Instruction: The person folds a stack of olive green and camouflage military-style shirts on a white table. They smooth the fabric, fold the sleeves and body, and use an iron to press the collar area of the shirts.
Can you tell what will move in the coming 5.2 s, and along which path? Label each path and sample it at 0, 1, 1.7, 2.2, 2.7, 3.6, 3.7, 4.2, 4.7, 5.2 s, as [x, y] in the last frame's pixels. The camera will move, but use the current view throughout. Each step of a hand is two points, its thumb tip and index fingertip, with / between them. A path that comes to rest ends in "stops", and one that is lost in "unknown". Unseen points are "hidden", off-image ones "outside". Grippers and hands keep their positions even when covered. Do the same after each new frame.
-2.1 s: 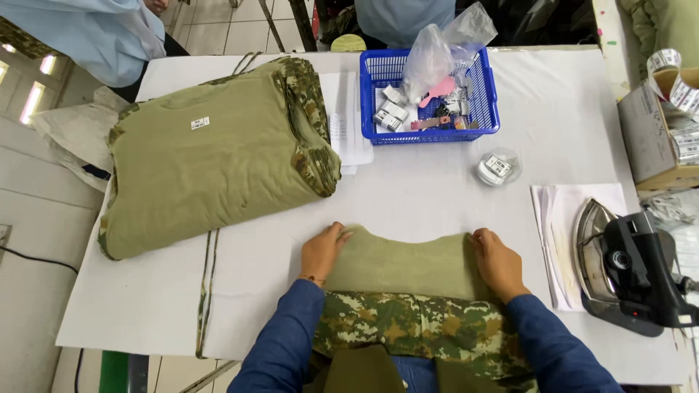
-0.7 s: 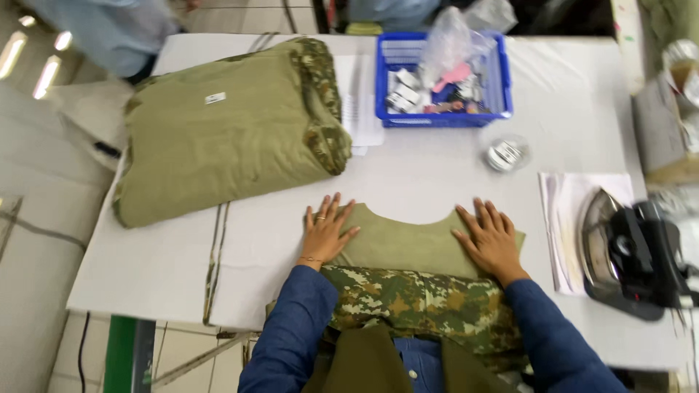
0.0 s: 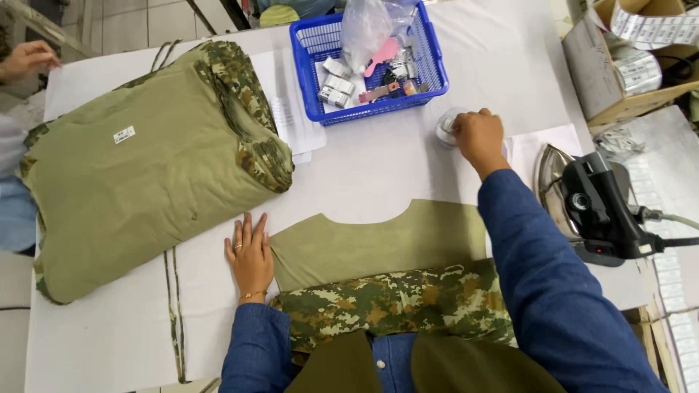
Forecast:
rolled bundle of camouflage shirt pieces: [393, 306] [393, 306] [393, 306] [405, 305] [409, 299] [391, 309] stops
left hand: [266, 240]/[266, 221] [360, 254]/[347, 229] [254, 321]/[221, 314] [280, 350]/[291, 346] [304, 368]/[306, 378] [237, 346]/[234, 343] [272, 289]/[263, 281] [318, 247]/[303, 251] [312, 231]/[303, 232] [331, 252]/[317, 220]
right hand: [451, 138]/[455, 130] [374, 256]/[378, 246] [514, 293]/[539, 279] unknown

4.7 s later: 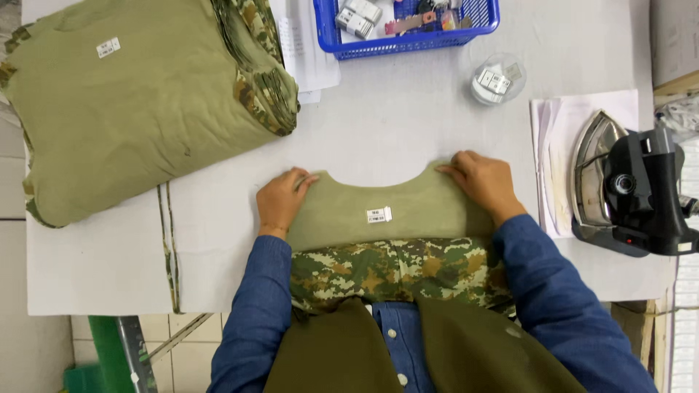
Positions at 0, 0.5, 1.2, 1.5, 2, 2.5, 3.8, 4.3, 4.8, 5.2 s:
folded stack of olive shirt pieces: [142, 98] [142, 98] [142, 98] [142, 98] [142, 98] [142, 98] [57, 52] [28, 47] [14, 59] [131, 100]
left hand: [313, 183]/[304, 183] [332, 208]/[320, 172] [368, 223]/[330, 185] [368, 221]/[327, 182] [366, 225]/[325, 182] [366, 226]/[329, 182] [13, 31]/outside outside outside [252, 162]/[245, 129]
right hand: [445, 175]/[459, 170] [474, 178]/[494, 171] [391, 220]/[407, 213] [393, 222]/[412, 213] [392, 222]/[411, 212] [390, 222]/[411, 213] [402, 203]/[409, 205] [403, 202]/[409, 202] [404, 202]/[409, 200] [404, 199]/[411, 196]

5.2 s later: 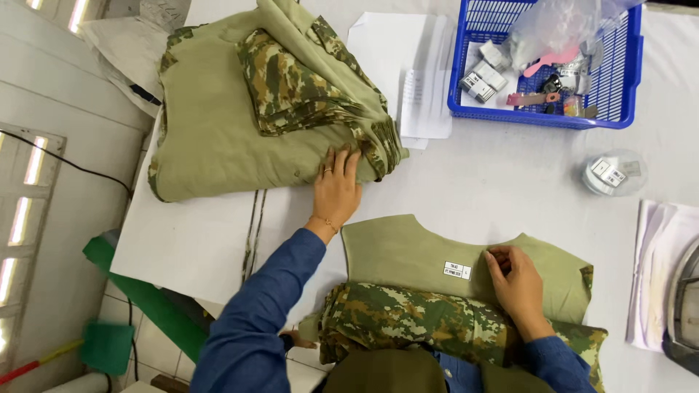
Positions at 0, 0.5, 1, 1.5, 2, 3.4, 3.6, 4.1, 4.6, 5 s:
folded stack of olive shirt pieces: [273, 109] [269, 107] [269, 102] [231, 91] [224, 99] [222, 90] [223, 90] [219, 90] [213, 93] [234, 90]
left hand: [353, 186]/[359, 156] [349, 91]/[334, 108] [406, 181]/[410, 135] [169, 140]/[150, 149] [201, 138]/[203, 114] [218, 51]/[208, 32] [226, 56]/[215, 30] [224, 98]/[177, 94] [192, 150]/[190, 153] [323, 148]/[299, 131]

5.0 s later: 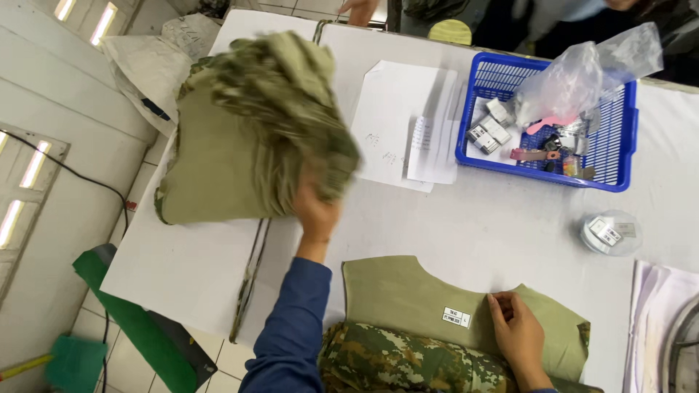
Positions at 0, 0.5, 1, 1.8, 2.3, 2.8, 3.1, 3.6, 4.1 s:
folded stack of olive shirt pieces: [257, 131] [284, 137] [290, 137] [291, 147] stops
black steam iron: [684, 349] [684, 349] [684, 349] [684, 349] [684, 349] [684, 349] [684, 349] [684, 349] outside
left hand: [331, 185]/[310, 168] [384, 222]/[386, 192] [384, 220]/[386, 192] [399, 289]/[390, 255] [403, 290]/[398, 257] [444, 322]/[417, 268] [443, 319]/[417, 265] [445, 320]/[419, 266] [393, 282]/[378, 249]
right hand: [491, 303]/[493, 307] [490, 303]/[492, 307] [491, 302]/[492, 307] [543, 336]/[559, 322] [530, 319]/[541, 300] [468, 324]/[489, 322] [466, 324]/[490, 321] [465, 325]/[490, 322] outside

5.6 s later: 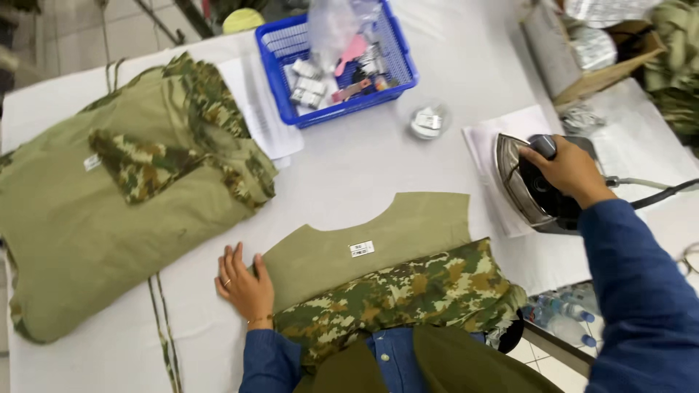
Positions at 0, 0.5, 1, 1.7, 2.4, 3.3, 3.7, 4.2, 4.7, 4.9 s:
olive shirt panel: hidden [367, 291] [381, 298] [374, 293] [361, 245] stops
small white size label: hidden hidden hidden hidden hidden hidden hidden [426, 121] [362, 239] [364, 238]
left hand: [258, 261]/[241, 250] [349, 293]/[347, 284] [375, 313]/[370, 309] [305, 310]/[305, 315] [281, 241]/[278, 239] [307, 257]/[284, 234] [318, 255]/[298, 230] [317, 254]/[297, 229] [352, 252]/[316, 227] [350, 248]/[307, 224]
right hand: [517, 157]/[538, 160] [385, 314]/[387, 308] [380, 306]/[394, 307] [444, 300]/[456, 290] [407, 198]/[419, 195] [406, 199]/[407, 179] [428, 125]/[428, 122] [431, 130]/[427, 123] [366, 243]/[369, 234] [371, 241]/[386, 227]

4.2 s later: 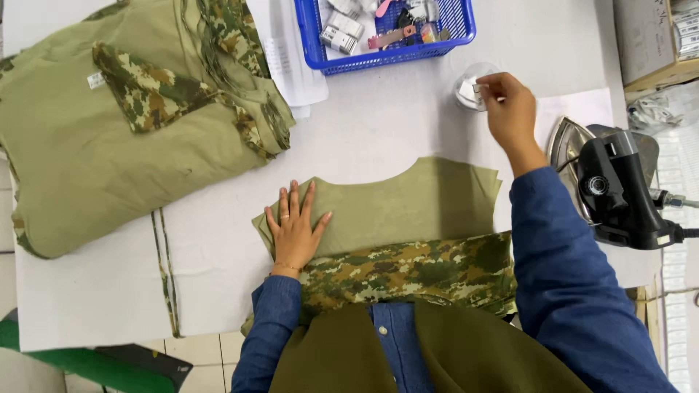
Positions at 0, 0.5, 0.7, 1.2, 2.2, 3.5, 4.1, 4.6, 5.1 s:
olive shirt panel: hidden hidden hidden hidden hidden hidden [384, 289] [390, 285] [378, 251]
small white size label: [478, 90] [379, 211] [382, 211] [372, 207] stops
black steam iron: [609, 183] [609, 183] [609, 183] [609, 183] [601, 182] [634, 208] stops
left hand: [330, 218]/[313, 188] [367, 223]/[333, 190] [366, 219]/[324, 185] [363, 217]/[316, 183] [269, 217]/[253, 197] [312, 236]/[307, 223] [366, 304]/[368, 288] [380, 298]/[380, 285] [309, 266]/[302, 274]
right hand: [482, 101]/[479, 92] [384, 215]/[388, 206] [389, 215]/[408, 202] [384, 215]/[409, 202] [592, 146]/[626, 145] [491, 224]/[491, 229] [407, 293]/[416, 289] [398, 293]/[412, 290] [458, 243]/[462, 246]

